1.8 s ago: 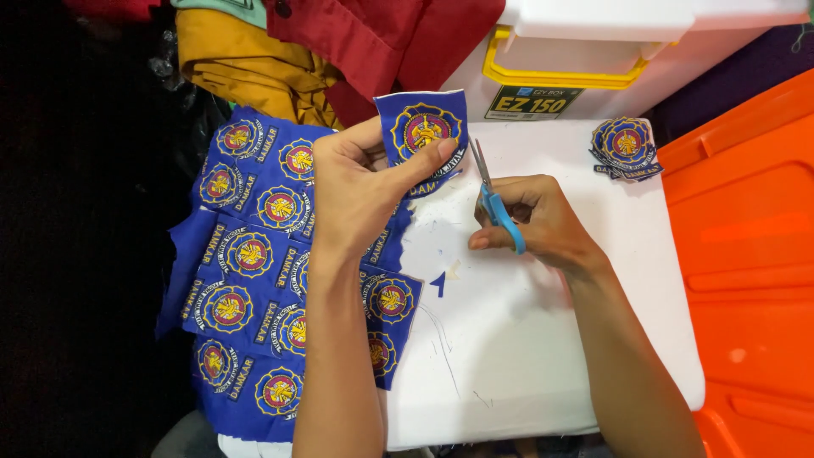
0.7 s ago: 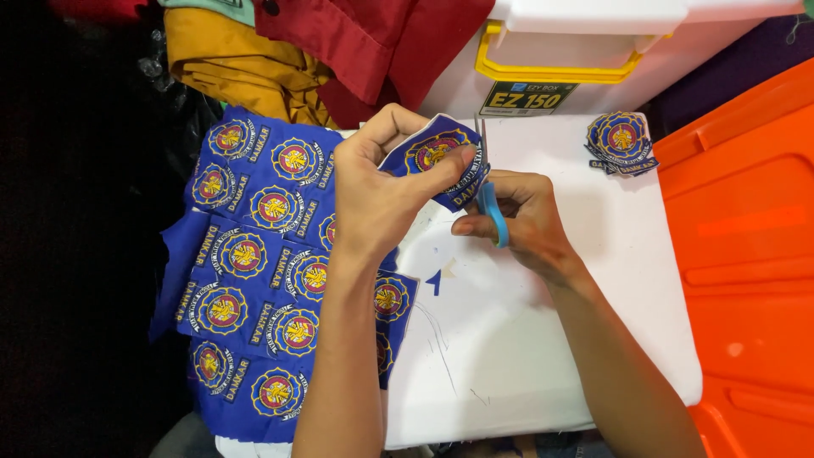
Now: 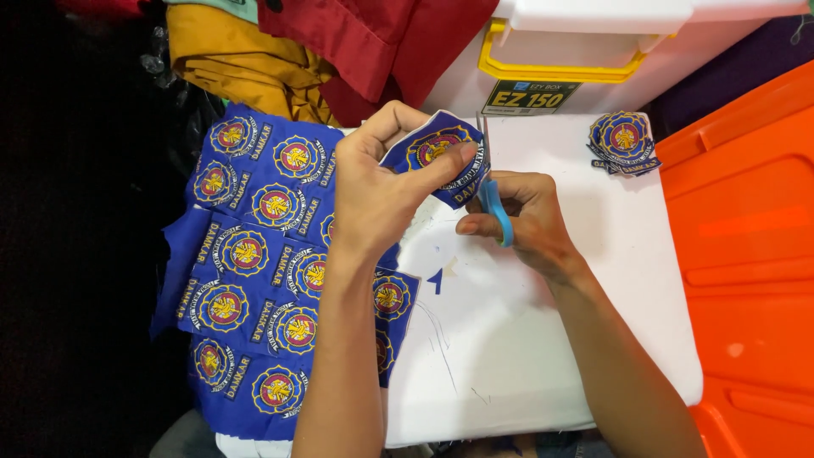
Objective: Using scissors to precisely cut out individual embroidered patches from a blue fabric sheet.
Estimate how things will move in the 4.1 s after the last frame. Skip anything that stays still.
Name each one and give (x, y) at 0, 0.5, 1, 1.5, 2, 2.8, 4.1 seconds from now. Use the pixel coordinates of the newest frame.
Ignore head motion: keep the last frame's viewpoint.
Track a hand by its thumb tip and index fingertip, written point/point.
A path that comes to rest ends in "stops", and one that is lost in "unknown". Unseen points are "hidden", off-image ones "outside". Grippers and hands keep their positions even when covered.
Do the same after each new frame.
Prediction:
blue-handled scissors: (490, 188) (490, 187) (489, 188) (492, 192) (492, 192) (489, 191) (513, 182)
left hand: (472, 145)/(443, 148) (467, 146)/(442, 139) (469, 146)/(443, 142) (470, 155)/(445, 143) (473, 156)/(446, 146) (470, 156)/(444, 146) (463, 158)/(440, 132)
right hand: (457, 223)/(496, 227) (458, 223)/(492, 226) (458, 225)/(490, 228) (463, 232)/(484, 237) (459, 228)/(478, 235) (457, 229)/(490, 237) (479, 225)/(512, 224)

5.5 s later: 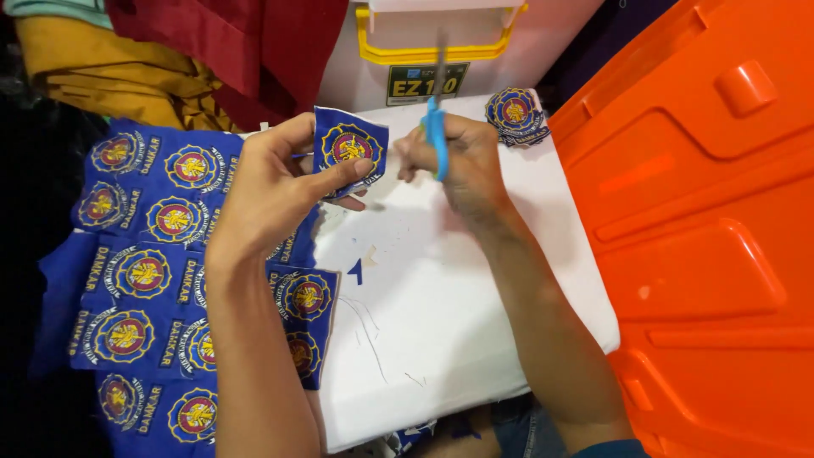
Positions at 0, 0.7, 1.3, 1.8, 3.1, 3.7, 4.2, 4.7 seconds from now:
blue-handled scissors: (435, 114) (496, 149) (542, 124) (489, 198) (459, 175) stops
single blue DAMKAR patch piece: (350, 151) (404, 122) (458, 126) (421, 111) (438, 108) stops
left hand: (369, 166)/(362, 144) (410, 132)/(404, 84) (437, 155)/(430, 133) (398, 122)/(385, 101) (402, 124)/(399, 114) stops
right hand: (396, 143)/(407, 156) (462, 191)/(482, 190) (474, 146)/(489, 150) (484, 254)/(486, 231) (443, 226)/(467, 219) stops

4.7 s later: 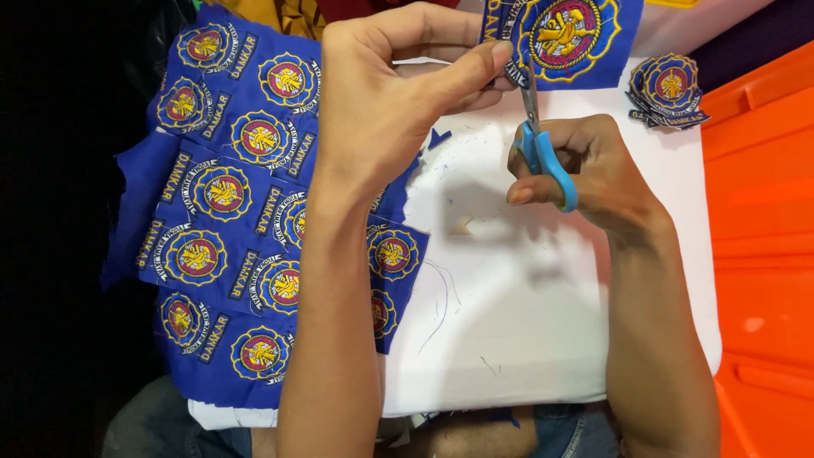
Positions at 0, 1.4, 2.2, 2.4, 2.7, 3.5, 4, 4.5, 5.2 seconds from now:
single blue DAMKAR patch piece: (563, 36) (553, 43) (554, 47) (553, 48) (553, 49) (556, 58) (556, 58) stops
left hand: (508, 53)/(500, 39) (500, 56)/(491, 43) (503, 57)/(493, 46) (501, 57)/(491, 46) (503, 59)/(490, 47) (502, 65)/(491, 45) (495, 62)/(487, 44) stops
right hand: (504, 197)/(538, 188) (502, 203)/(541, 190) (500, 204)/(537, 189) (500, 205)/(538, 190) (501, 204)/(542, 191) (503, 208)/(546, 191) (503, 209)/(549, 194) stops

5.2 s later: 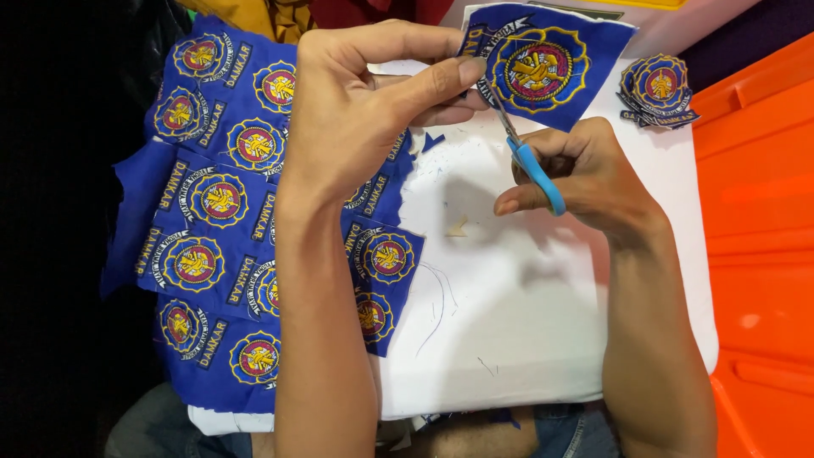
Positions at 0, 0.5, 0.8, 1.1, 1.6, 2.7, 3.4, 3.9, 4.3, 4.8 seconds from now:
blue-handled scissors: (518, 145) (516, 146) (514, 148) (514, 147) (515, 143) (518, 128) (522, 128) (544, 127) (556, 125) (561, 121)
single blue DAMKAR patch piece: (535, 69) (532, 70) (536, 68) (532, 53) (528, 46) (525, 28) (533, 18) (550, 23) (568, 22) (541, 37)
left hand: (476, 69)/(470, 47) (475, 68)/(469, 49) (479, 71)/(474, 52) (473, 64)/(472, 44) (474, 59)/(468, 43) (499, 68)/(488, 48) (507, 62)/(472, 51) (523, 75)/(488, 57) (538, 69)/(497, 66) (558, 88)/(538, 69)
right hand: (496, 211)/(545, 196) (495, 211)/(555, 196) (496, 216)/(538, 197) (495, 217)/(523, 197) (485, 208)/(524, 192) (486, 187)/(539, 178) (492, 193)/(524, 179) (534, 198)/(521, 192) (548, 201)/(528, 192) (540, 188)/(548, 187)

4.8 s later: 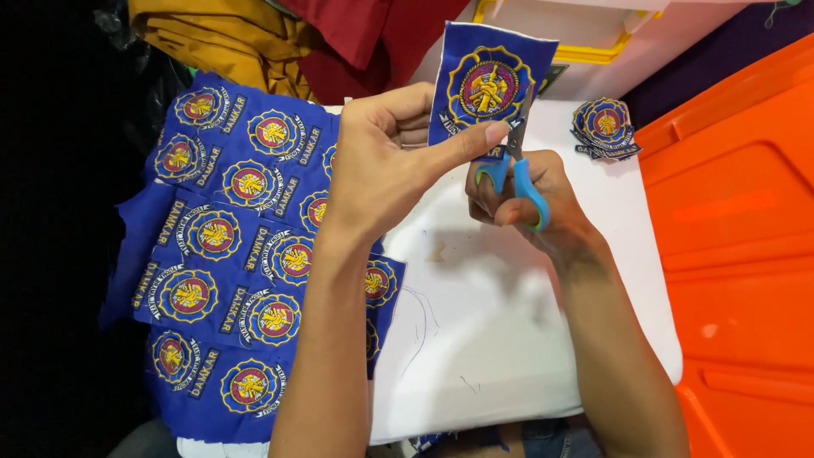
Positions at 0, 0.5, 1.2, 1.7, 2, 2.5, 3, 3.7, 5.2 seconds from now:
blue-handled scissors: (514, 156) (515, 160) (513, 158) (509, 157) (509, 156) (507, 158) (510, 160) (502, 166) (494, 170)
single blue DAMKAR patch piece: (487, 93) (480, 102) (480, 99) (479, 97) (479, 97) (475, 102) (476, 106) (461, 110) (446, 118)
left hand: (504, 132)/(488, 116) (500, 121)/(490, 118) (498, 116)/(494, 108) (497, 112)/(494, 102) (496, 112)/(494, 105) (490, 116)/(487, 113) (491, 119)/(486, 118) (479, 131)/(474, 119) (464, 137)/(465, 124)
right hand: (498, 213)/(510, 212) (499, 213)/(512, 214) (504, 209)/(511, 210) (489, 202)/(510, 205) (486, 201)/(512, 204) (484, 204)/(507, 205) (488, 206)/(508, 203) (475, 215)/(509, 210) (484, 231)/(507, 208)

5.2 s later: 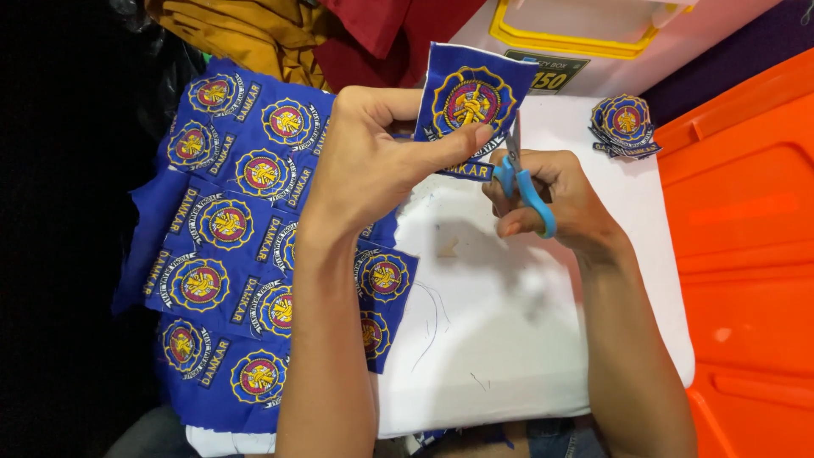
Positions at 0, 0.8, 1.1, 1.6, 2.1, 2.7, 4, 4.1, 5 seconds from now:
blue-handled scissors: (514, 167) (596, 127) (597, 123) (520, 168) (514, 167) (522, 167) (521, 177) (526, 177) (531, 184)
single blue DAMKAR patch piece: (471, 111) (488, 128) (481, 124) (460, 92) (469, 96) (487, 114) (483, 129) (489, 127) (492, 154)
left hand: (489, 131)/(489, 118) (503, 147)/(499, 150) (498, 144)/(495, 140) (484, 110)/(483, 99) (493, 115)/(493, 101) (507, 133)/(501, 135) (504, 124)/(499, 107) (512, 122)/(505, 102) (514, 139)/(489, 150)
right hand: (503, 228)/(524, 206) (518, 163)/(554, 149) (527, 165)/(554, 166) (499, 225)/(511, 215) (502, 225)/(503, 220) (508, 224)/(506, 222) (516, 235)/(512, 220) (528, 235)/(523, 220) (521, 231)/(525, 222)

